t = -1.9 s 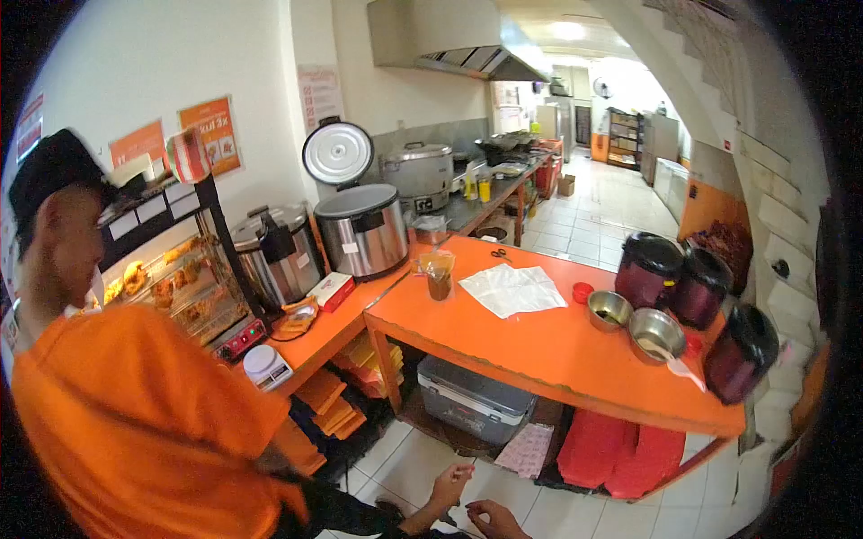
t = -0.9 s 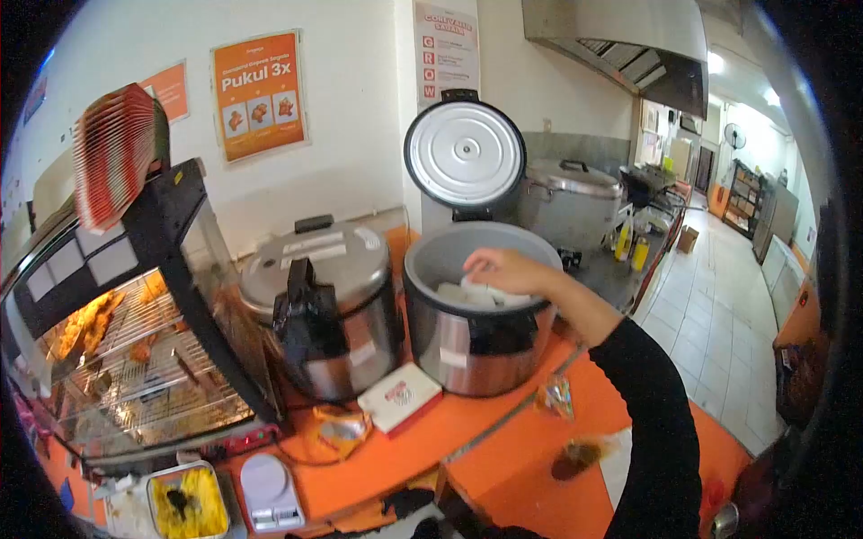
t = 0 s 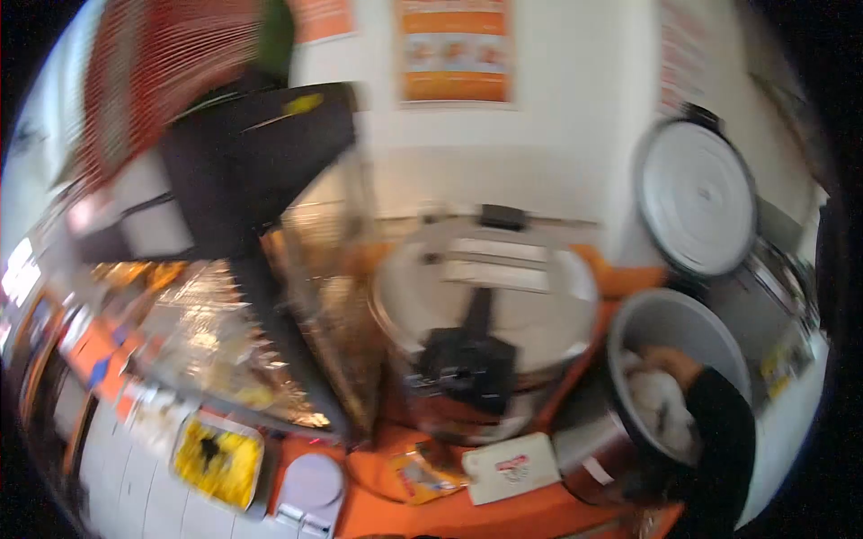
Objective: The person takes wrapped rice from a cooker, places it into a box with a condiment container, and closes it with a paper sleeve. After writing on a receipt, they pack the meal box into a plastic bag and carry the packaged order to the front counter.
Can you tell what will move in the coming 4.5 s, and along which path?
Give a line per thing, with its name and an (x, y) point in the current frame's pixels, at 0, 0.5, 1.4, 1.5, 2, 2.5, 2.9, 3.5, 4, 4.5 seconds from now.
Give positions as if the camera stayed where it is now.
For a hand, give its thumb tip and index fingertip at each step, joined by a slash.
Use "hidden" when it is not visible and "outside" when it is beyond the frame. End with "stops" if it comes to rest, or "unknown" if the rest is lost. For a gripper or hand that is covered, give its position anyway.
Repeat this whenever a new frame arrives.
white wrapped rice ball: hidden hidden hidden (107, 525) (111, 384) (107, 372) stops
blue cardboard meal box: (99, 372) (99, 372) (99, 372) (99, 372) (99, 372) (98, 372) (85, 357) (96, 366) (100, 365) (102, 371)
left hand: (398, 536)/(401, 523) outside unknown
right hand: (628, 370)/(629, 348) (624, 475)/(622, 428) outside (107, 517)/(118, 518) (114, 376)/(123, 373) (98, 382)/(98, 361) (86, 366)/(85, 363) (88, 365)/(91, 361) (99, 369)/(100, 365) (110, 371)/(114, 370)

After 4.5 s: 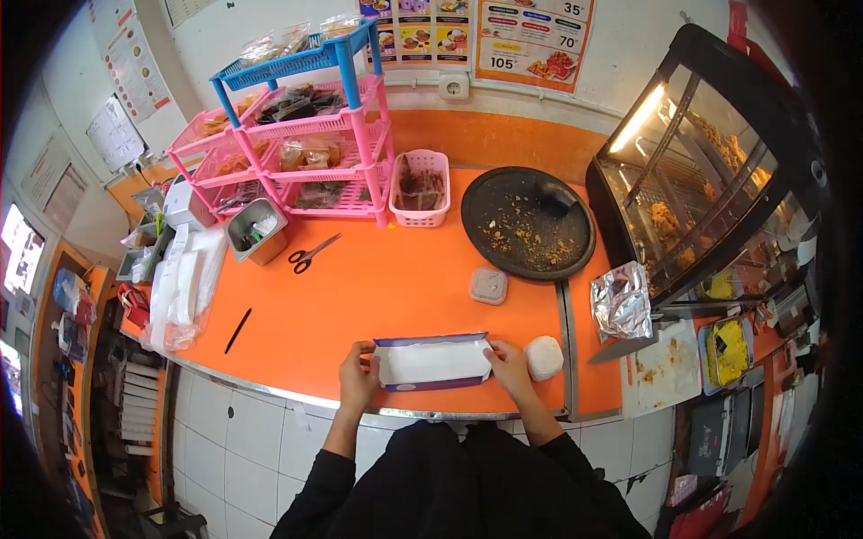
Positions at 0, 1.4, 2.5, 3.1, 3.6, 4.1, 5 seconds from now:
white wrapped rice ball: (543, 357) (421, 359) (425, 363) stops
blue cardboard meal box: (431, 362) (427, 349) (436, 354) (435, 352) (438, 343) (440, 346) (446, 348)
small lidded condiment container: (488, 286) (488, 286) (501, 309) (456, 355) (462, 355) (461, 360) (467, 363)
left hand: (377, 357)/(370, 347) (384, 362)/(387, 340) (471, 395)/(475, 363) (467, 401)/(472, 388) (449, 377)/(418, 341) (416, 380)/(430, 340) (432, 377)/(428, 342)
right hand: (484, 352)/(484, 345) (432, 378)/(412, 338) (493, 330)/(511, 296) (458, 385)/(463, 334) (460, 382)/(465, 333) (468, 384)/(461, 335) (548, 370)/(559, 342)

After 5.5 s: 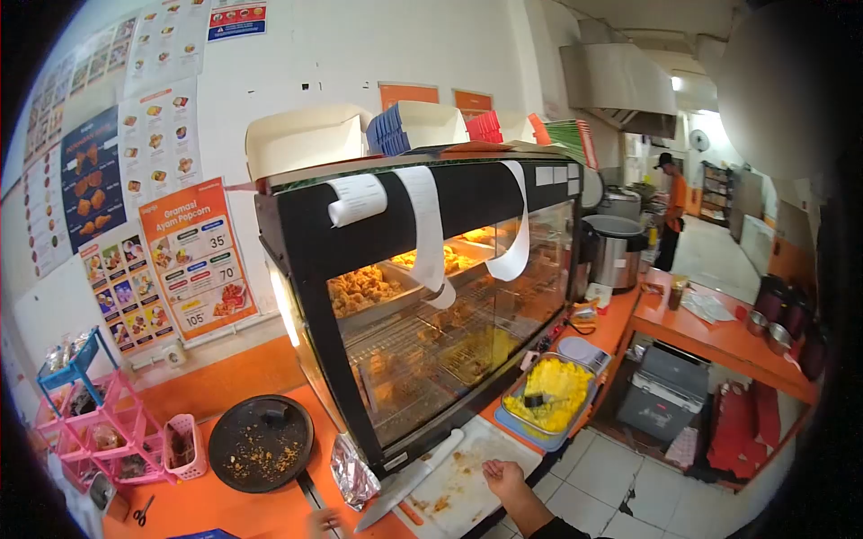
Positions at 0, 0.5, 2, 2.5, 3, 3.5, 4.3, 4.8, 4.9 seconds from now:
blue cardboard meal box: (202, 535) (202, 535) (202, 535) (202, 535) (202, 535) outside outside stops
long white paper receipt: (427, 232) (427, 232) (427, 231) (441, 304) (196, 518) hidden hidden hidden hidden
clear packet of brown sauce: hidden hidden hidden hidden hidden hidden (49, 358) (88, 336) (85, 337)
left hand: (346, 530)/(330, 514) (492, 453)/(487, 447) (448, 252)/(421, 211) (459, 317)/(417, 254) outside/(123, 487) unknown
right hand: (496, 466)/(494, 461) (496, 445)/(484, 444) (492, 452)/(481, 452) (503, 442)/(494, 449) (375, 517)/(378, 514) outside (53, 366)/(53, 358) (90, 335)/(89, 329) (84, 333)/(87, 330)

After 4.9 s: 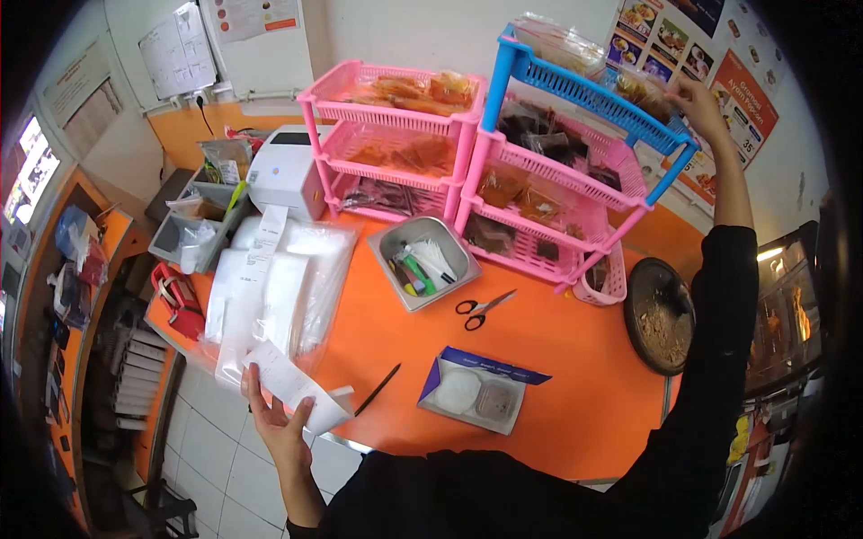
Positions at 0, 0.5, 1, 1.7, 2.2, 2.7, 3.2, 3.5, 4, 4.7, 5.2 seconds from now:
long white paper receipt: (295, 388) (296, 367) (336, 374) (325, 413) (387, 386) (412, 372) (387, 384) (382, 422) (345, 449) (336, 409) (335, 408)
clear packet of brown sauce: (653, 94) (657, 98) (676, 80) (499, 410) (492, 408) stops
left hand: (313, 406)/(253, 365) (323, 393)/(281, 358) (355, 393)/(318, 358) (334, 427)/(294, 401) (409, 409)/(382, 371) (425, 394)/(409, 361) (394, 404)/(383, 357) (381, 443)/(360, 381) (321, 401)/(334, 393) (335, 440)/(331, 416) (342, 447)/(334, 415)
right hand: (665, 96)/(670, 97) (670, 94)/(672, 93) (701, 71)/(698, 74) (519, 406)/(507, 407) (502, 410)/(504, 404) (443, 411)/(467, 367) (438, 408)/(469, 376) (404, 401)/(397, 390) (357, 478)/(351, 454) (337, 388)/(349, 374) (389, 406)/(384, 394)

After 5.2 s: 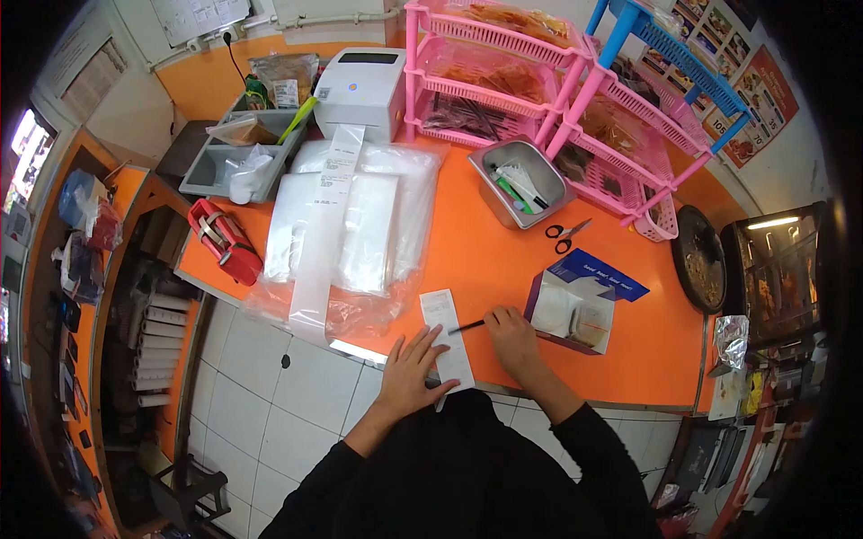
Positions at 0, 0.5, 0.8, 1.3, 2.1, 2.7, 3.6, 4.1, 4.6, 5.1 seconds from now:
black pen: (472, 325) (478, 345) (486, 355) (503, 347) (478, 341) (487, 340) (486, 341) (494, 341) (488, 348) (491, 349)
left hand: (457, 383)/(445, 348) (459, 387)/(438, 331) (462, 382)/(437, 323) stops
right hand: (497, 332)/(492, 319) (498, 355)/(496, 343) (483, 369)/(492, 357) (481, 349)/(488, 349) (443, 331)/(460, 341) (456, 329)/(470, 341) (453, 331)/(469, 340) (462, 328)/(474, 339) (455, 337)/(471, 347) (460, 337)/(474, 346)

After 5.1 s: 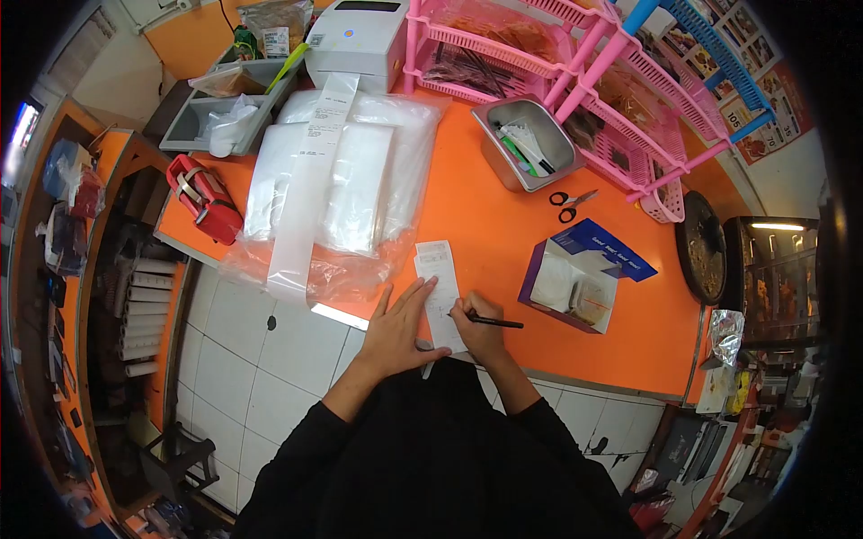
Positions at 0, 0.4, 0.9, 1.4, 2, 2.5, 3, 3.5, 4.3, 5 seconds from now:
blue cardboard meal box: (577, 278) (577, 278) (577, 278) (577, 278) (590, 272) (586, 269) (577, 297) (592, 282) (582, 280) (581, 291)
long white paper receipt: (440, 295) (441, 289) (443, 281) (447, 274) stops
black pen: (487, 321) (487, 322) (450, 265) (473, 267) stops
right hand: (454, 305)/(468, 316) (453, 312)/(465, 320) (461, 253)/(464, 235) (586, 294)/(617, 274) (622, 257)/(662, 246) (645, 282)/(656, 241) (622, 327)/(632, 310) (646, 290)/(654, 257) (579, 298)/(584, 288) (619, 334)/(627, 312)

